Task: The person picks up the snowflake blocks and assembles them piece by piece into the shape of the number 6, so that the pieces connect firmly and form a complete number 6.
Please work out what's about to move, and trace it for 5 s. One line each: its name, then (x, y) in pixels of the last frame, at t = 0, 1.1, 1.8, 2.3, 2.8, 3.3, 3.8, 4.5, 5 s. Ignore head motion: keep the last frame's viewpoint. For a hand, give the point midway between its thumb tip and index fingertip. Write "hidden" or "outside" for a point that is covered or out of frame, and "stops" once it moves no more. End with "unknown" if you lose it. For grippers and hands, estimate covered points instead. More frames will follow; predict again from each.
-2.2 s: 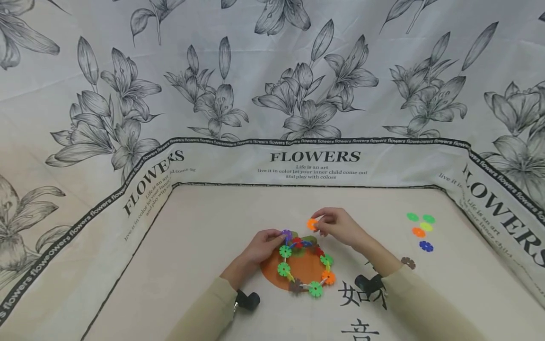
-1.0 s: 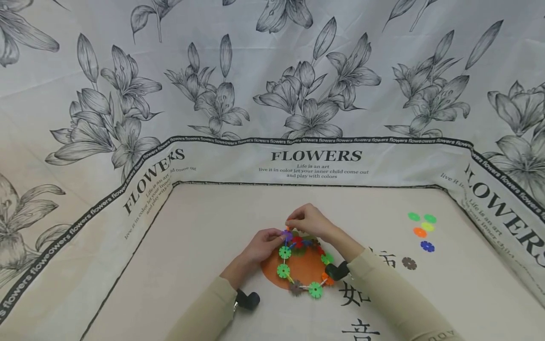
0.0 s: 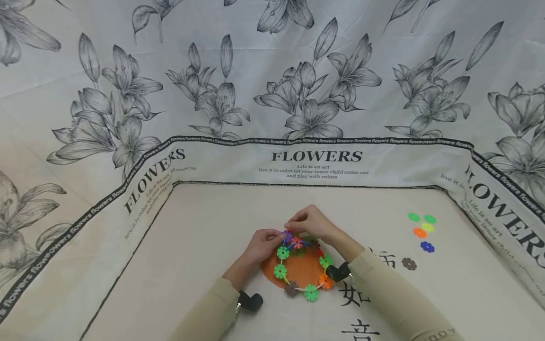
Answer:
blue snowflake block: (427, 246) (427, 246) (427, 246) (427, 246) (427, 246) (427, 246) (427, 246) (429, 246) (403, 231)
right hand: (295, 226) (295, 228) (294, 226) (302, 217) (353, 213) (415, 211) (439, 230) (437, 245) (411, 227)

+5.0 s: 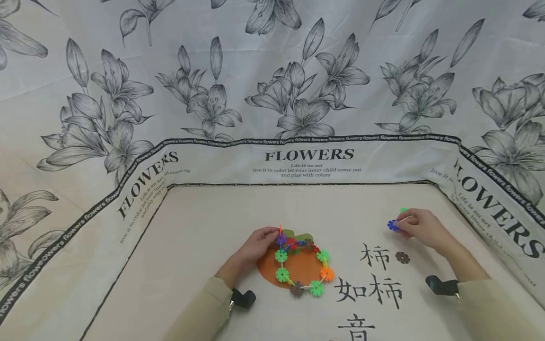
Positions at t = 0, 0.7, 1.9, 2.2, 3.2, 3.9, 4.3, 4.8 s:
blue snowflake block: (393, 225) (322, 216) (284, 219) (283, 221) (281, 222) (282, 228) stops
right hand: (403, 222) (334, 214) (295, 216) (292, 217) (291, 219) (291, 223) (291, 224) (316, 220)

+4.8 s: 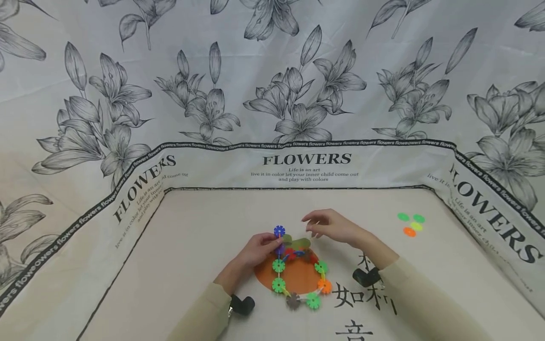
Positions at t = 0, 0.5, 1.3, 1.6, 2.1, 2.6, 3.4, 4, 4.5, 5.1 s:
brown snowflake block: (399, 262) (399, 262) (399, 260) (401, 260) (368, 240) (321, 226) (290, 223) (288, 226) stops
right hand: (313, 224) (361, 223) (405, 260) (406, 260) (373, 241) (329, 226) (299, 220) (295, 224) stops

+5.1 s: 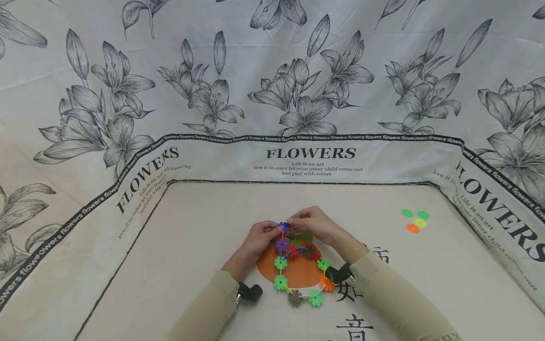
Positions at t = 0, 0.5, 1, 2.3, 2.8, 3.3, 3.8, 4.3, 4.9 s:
orange snowflake block: (413, 227) (413, 227) (413, 227) (412, 227) (413, 227) (389, 225) (346, 220) (315, 216) (297, 217)
right hand: (297, 221) (300, 219) (336, 222) (424, 227) (424, 229) (399, 222) (354, 217) (324, 214) (308, 214)

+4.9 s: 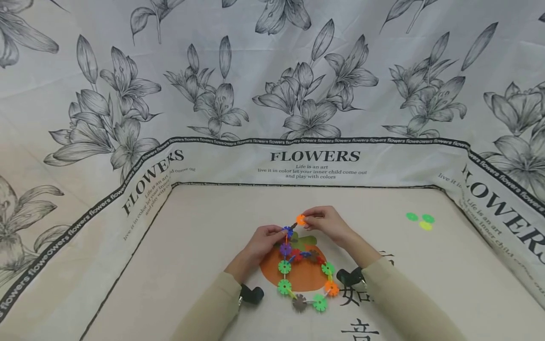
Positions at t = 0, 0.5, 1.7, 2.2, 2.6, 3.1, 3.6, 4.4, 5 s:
orange snowflake block: (287, 241) (285, 241) (286, 241) (285, 241) (285, 240) (285, 241) (280, 243) (277, 245) (277, 248)
blue snowflake block: (289, 231) (288, 233) (289, 233) (289, 232) (288, 233) (287, 233) (283, 234) (279, 236) (279, 238)
brown snowflake block: (294, 225) (293, 228) (294, 227) (293, 226) (293, 227) (292, 227) (287, 228) (282, 230) (284, 232)
orange snowflake block: (301, 220) (299, 223) (299, 222) (299, 223) (299, 223) (297, 224) (292, 225) stops
yellow snowflake block: (426, 225) (426, 225) hidden (423, 225) (423, 226) (387, 222) (328, 225) (299, 226) (299, 226)
right hand: (312, 217) (310, 220) (419, 210) (438, 224) (436, 228) (393, 223) (336, 228) (309, 229) (310, 228)

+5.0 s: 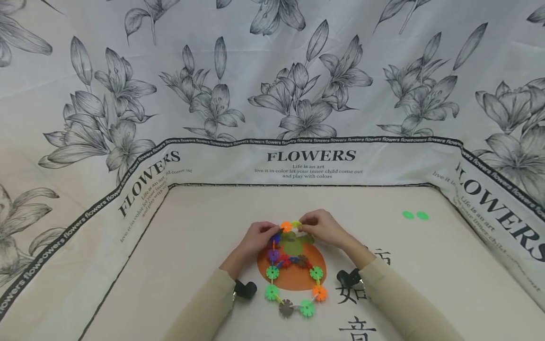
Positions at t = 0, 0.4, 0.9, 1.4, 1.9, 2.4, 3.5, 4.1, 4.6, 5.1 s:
green snowflake block: (408, 215) (408, 215) (408, 215) (408, 215) (408, 215) (408, 215) (405, 216) (387, 220) (349, 223) (325, 228)
right hand: (307, 227) (305, 228) (305, 231) (301, 233) (300, 233) (350, 221) (417, 217) (395, 219) (356, 221) (334, 227)

